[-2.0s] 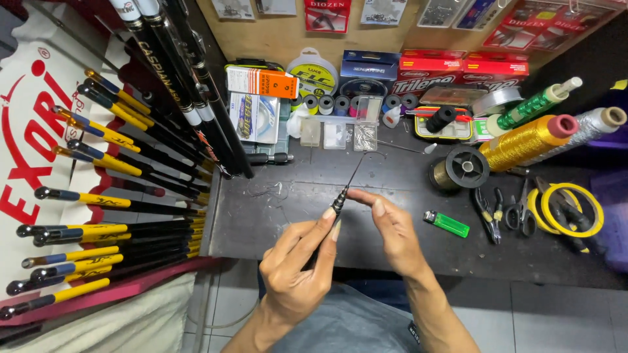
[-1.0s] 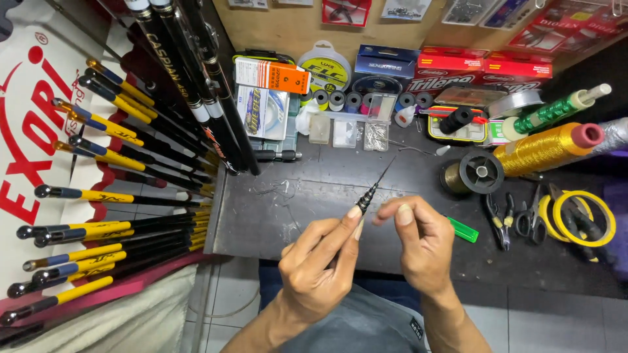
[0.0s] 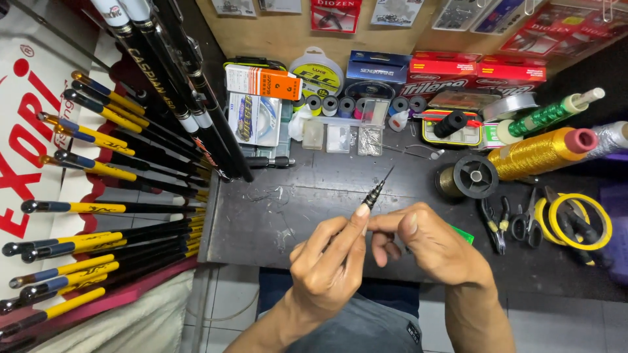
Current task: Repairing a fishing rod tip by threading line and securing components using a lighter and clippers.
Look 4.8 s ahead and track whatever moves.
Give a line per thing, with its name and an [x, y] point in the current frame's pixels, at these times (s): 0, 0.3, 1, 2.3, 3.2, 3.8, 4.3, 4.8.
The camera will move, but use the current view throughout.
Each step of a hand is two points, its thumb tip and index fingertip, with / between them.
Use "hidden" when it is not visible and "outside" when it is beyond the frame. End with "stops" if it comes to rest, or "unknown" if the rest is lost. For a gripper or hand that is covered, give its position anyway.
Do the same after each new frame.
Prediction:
black telescopic fishing rod with thin tip: [368, 202] [373, 203] [379, 203] [383, 221] stops
left hand: [356, 220]/[361, 209] [362, 222]/[365, 210] [364, 220]/[375, 211] [376, 239]/[377, 203] [379, 236]/[389, 233] [387, 238]/[387, 228] [392, 240]/[386, 223] [390, 237]/[392, 229]
right hand: [410, 225]/[345, 237] [405, 197]/[369, 195] [407, 207]/[410, 211] [422, 219]/[437, 154] [422, 217]/[433, 158] [423, 212]/[429, 160] [424, 213]/[427, 167] [420, 213]/[425, 170]

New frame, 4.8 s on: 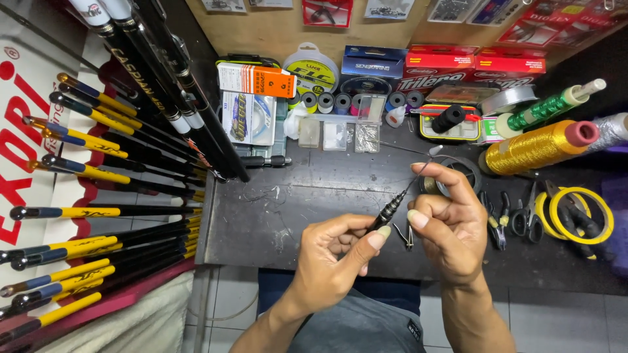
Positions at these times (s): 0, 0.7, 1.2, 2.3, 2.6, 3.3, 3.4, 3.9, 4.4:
black telescopic fishing rod with thin tip: [381, 220] [370, 208] [346, 204] [365, 206] [352, 201] [341, 223] [346, 230] [352, 223] [359, 229]
left hand: [384, 237]/[386, 229] [371, 223]/[379, 236] [347, 218]/[356, 229] [367, 220]/[373, 231] [353, 215]/[361, 228] [337, 238]/[354, 255] [343, 244]/[359, 263] [350, 240]/[362, 254] [357, 245]/[368, 258]
right hand: [415, 212]/[420, 168] [416, 192]/[424, 172] [441, 196]/[456, 158] [487, 149]/[489, 148] [558, 153]/[561, 154] [442, 262]/[437, 216] [409, 250]/[400, 193] [416, 250]/[421, 251] [404, 258]/[397, 249]

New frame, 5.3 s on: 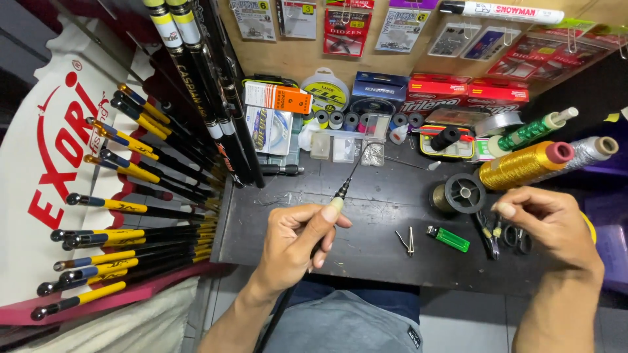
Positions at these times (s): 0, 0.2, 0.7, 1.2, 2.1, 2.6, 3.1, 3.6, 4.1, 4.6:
black telescopic fishing rod with thin tip: [339, 197] [341, 197] [379, 207] [384, 203] [378, 218] [376, 216] [383, 213] [384, 219] [382, 222] [388, 221]
left hand: [334, 209]/[350, 229] [338, 208]/[352, 231] [377, 220]/[389, 240] [379, 213]/[392, 238] [382, 203]/[403, 237] [399, 234]/[366, 222] [386, 222]/[398, 233] [395, 233]/[386, 236] [394, 239]/[398, 222] [385, 234]/[395, 238]
right hand: [501, 209]/[502, 213] [521, 209]/[518, 212] [435, 219]/[407, 178] [422, 223]/[410, 224] [427, 227]/[432, 220] [450, 227]/[453, 222] [447, 229]/[452, 224] [450, 230]/[458, 221] [452, 231]/[460, 225] [457, 233]/[466, 227]

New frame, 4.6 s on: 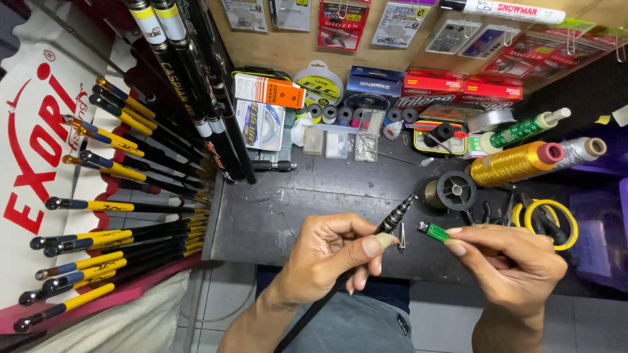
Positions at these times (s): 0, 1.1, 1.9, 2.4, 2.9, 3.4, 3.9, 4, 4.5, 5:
black telescopic fishing rod with thin tip: [384, 228] [388, 228] [388, 229] [394, 230] [388, 238] [389, 240] [389, 241] [389, 241] [386, 246] [402, 221]
left hand: [381, 243]/[391, 246] [380, 238]/[399, 243] [382, 247]/[394, 242] [385, 241]/[404, 248] [398, 256]/[379, 244] [399, 260]/[381, 248] [394, 259]/[381, 251] [393, 257]/[382, 253] [403, 261]/[393, 232] [395, 243]/[396, 227]

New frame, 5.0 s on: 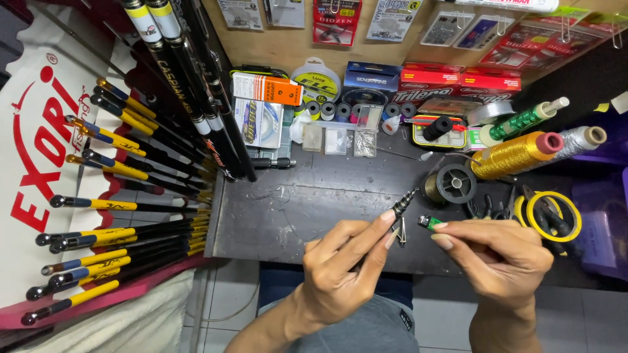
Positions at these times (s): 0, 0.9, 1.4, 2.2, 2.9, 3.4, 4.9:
black telescopic fishing rod with thin tip: [395, 211] [394, 204] [389, 200] [390, 197] [385, 200] [393, 203] [390, 198]
left hand: [389, 233]/[388, 217] [385, 224]/[386, 210] [382, 221]/[383, 204] [385, 217]/[384, 201] [379, 221]/[379, 205] [386, 226]/[386, 210] [383, 221]/[383, 204]
right hand: [436, 232]/[444, 228] [436, 223]/[439, 219] [443, 224]/[440, 211] [441, 223]/[434, 211] [435, 226]/[428, 213] [431, 225]/[405, 197] [409, 209]/[401, 208]

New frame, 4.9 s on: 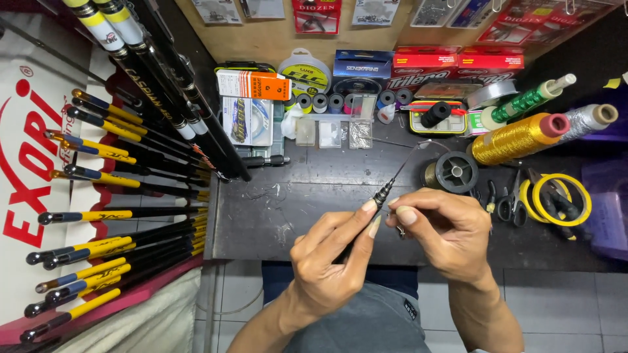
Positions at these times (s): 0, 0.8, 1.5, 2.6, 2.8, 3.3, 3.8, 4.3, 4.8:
black telescopic fishing rod with thin tip: [378, 199] [379, 198] [378, 197] [377, 215] [372, 219] [369, 229] [372, 232] [366, 225] [367, 226]
left hand: [373, 223]/[371, 207] [373, 219]/[371, 204] [372, 216]/[370, 201] [373, 238]/[369, 212] [366, 240]/[370, 209] [381, 245]/[362, 235] [387, 250]/[379, 226] [384, 237]/[369, 220] [383, 239]/[369, 222]
right hand: [400, 209]/[392, 207] [422, 218]/[415, 220] [402, 194]/[391, 198] [430, 225]/[427, 176] [436, 224]/[431, 174] [438, 226]/[434, 175] [433, 226]/[430, 177] [437, 229]/[436, 179] [438, 230]/[437, 179]

